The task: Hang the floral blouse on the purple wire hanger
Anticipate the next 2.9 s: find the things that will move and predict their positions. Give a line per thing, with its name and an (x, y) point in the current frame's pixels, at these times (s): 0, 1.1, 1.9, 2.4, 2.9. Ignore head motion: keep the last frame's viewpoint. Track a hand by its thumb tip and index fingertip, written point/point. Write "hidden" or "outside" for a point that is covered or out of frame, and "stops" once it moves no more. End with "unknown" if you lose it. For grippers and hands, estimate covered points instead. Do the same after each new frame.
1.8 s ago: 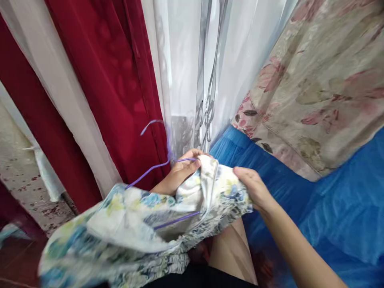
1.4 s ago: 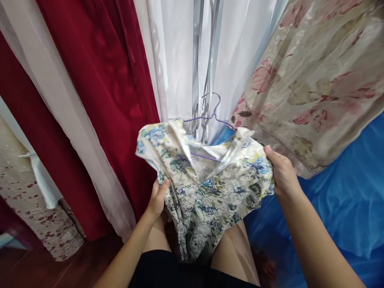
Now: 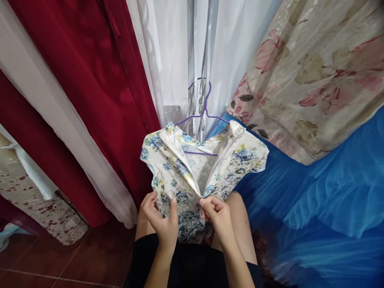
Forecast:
white floral blouse: (198, 182) (205, 169) (212, 178) (222, 205) (216, 208)
left hand: (177, 198)/(162, 192) (198, 153)/(201, 142) (170, 163)/(171, 163) (220, 184)/(223, 185) (184, 199)/(173, 201)
right hand: (200, 198)/(203, 211) (214, 135)/(214, 143) (225, 172)/(224, 177) (224, 184)/(209, 183) (230, 189)/(233, 187)

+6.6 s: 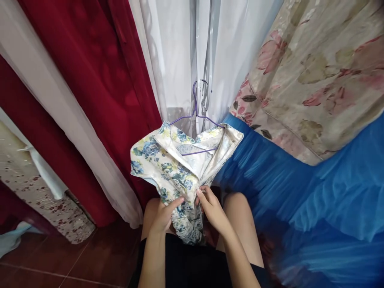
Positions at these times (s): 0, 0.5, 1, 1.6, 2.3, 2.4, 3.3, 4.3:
white floral blouse: (183, 178) (189, 171) (192, 169) (185, 173) (204, 177) (209, 182) (219, 173) (199, 174)
purple wire hanger: (195, 131) (195, 131) (195, 131) (195, 131) (195, 131) (195, 131) (195, 131) (190, 123)
left hand: (183, 199)/(178, 187) (193, 202)/(191, 196) (202, 212)/(203, 215) (192, 133)/(195, 136) unknown
right hand: (198, 192)/(197, 196) (196, 201)/(199, 212) (200, 135)/(202, 142) (196, 140)/(201, 148) (209, 179)/(214, 188) (210, 194)/(214, 197) (239, 129)/(236, 130) (249, 124)/(247, 131)

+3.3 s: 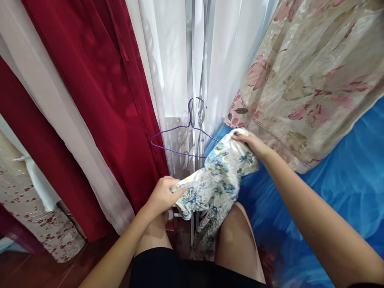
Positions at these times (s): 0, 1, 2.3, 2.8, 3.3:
white floral blouse: (216, 182) (196, 183) (198, 193) (203, 195) (197, 186)
purple wire hanger: (189, 141) (188, 135) (209, 150) (201, 144) (208, 140)
left hand: (186, 188)/(177, 197) (157, 134)/(156, 139) unknown
right hand: (233, 139)/(231, 141) (241, 136)/(240, 142) (262, 161)/(260, 163) (259, 155)/(257, 156) (200, 204)/(199, 221)

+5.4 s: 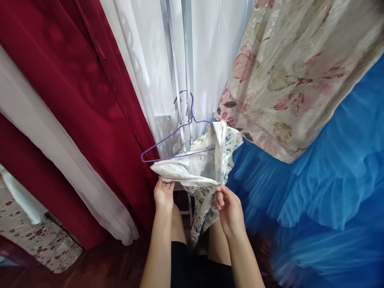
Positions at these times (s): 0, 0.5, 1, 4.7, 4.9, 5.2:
white floral blouse: (203, 172) (221, 196) (214, 226) (173, 188) (173, 187) (183, 177)
left hand: (163, 176)/(164, 175) (208, 199)/(213, 201) (184, 217)/(175, 220) unknown
right hand: (223, 185)/(218, 189) (219, 194)/(203, 200) (224, 209)/(232, 213) (187, 199)/(189, 208) (189, 202)/(192, 213) (181, 213)/(185, 223)

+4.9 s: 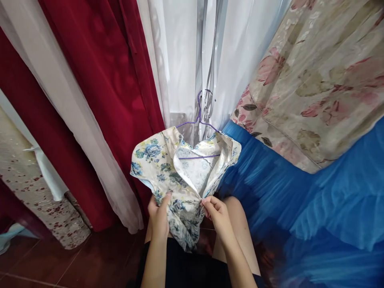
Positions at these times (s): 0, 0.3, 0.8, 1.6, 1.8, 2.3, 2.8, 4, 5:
white floral blouse: (186, 182) (197, 174) (194, 178) (189, 175) (189, 174) (195, 171) (198, 175) (209, 192) (234, 210)
left hand: (163, 193)/(156, 192) (193, 209)/(191, 203) (198, 216)/(196, 222) (201, 219)/(201, 225) (201, 220)/(201, 225) (203, 217)/(202, 223) (192, 157)/(193, 148) (179, 179)/(185, 183) (195, 203)/(183, 209)
right hand: (203, 199)/(204, 210) (194, 208)/(198, 218) (234, 112)/(226, 122) (198, 170)/(202, 179) (197, 170)/(202, 178) (203, 144)/(204, 154) (202, 148)/(203, 156) (223, 197)/(224, 211) (278, 172)/(276, 175)

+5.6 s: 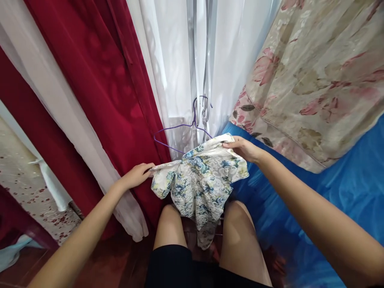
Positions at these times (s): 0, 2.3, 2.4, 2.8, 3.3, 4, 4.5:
white floral blouse: (201, 180) (205, 189) (207, 189) (201, 187) (207, 185) (210, 176) (210, 179)
purple wire hanger: (191, 139) (205, 145) stops
left hand: (154, 170)/(155, 172) (181, 195)/(176, 187) (179, 199)/(174, 190) (183, 206)/(177, 194) (193, 209)/(175, 198) (215, 228)/(221, 229) (211, 143)/(213, 147)
right hand: (223, 146)/(217, 145) (270, 157)/(260, 164) unknown

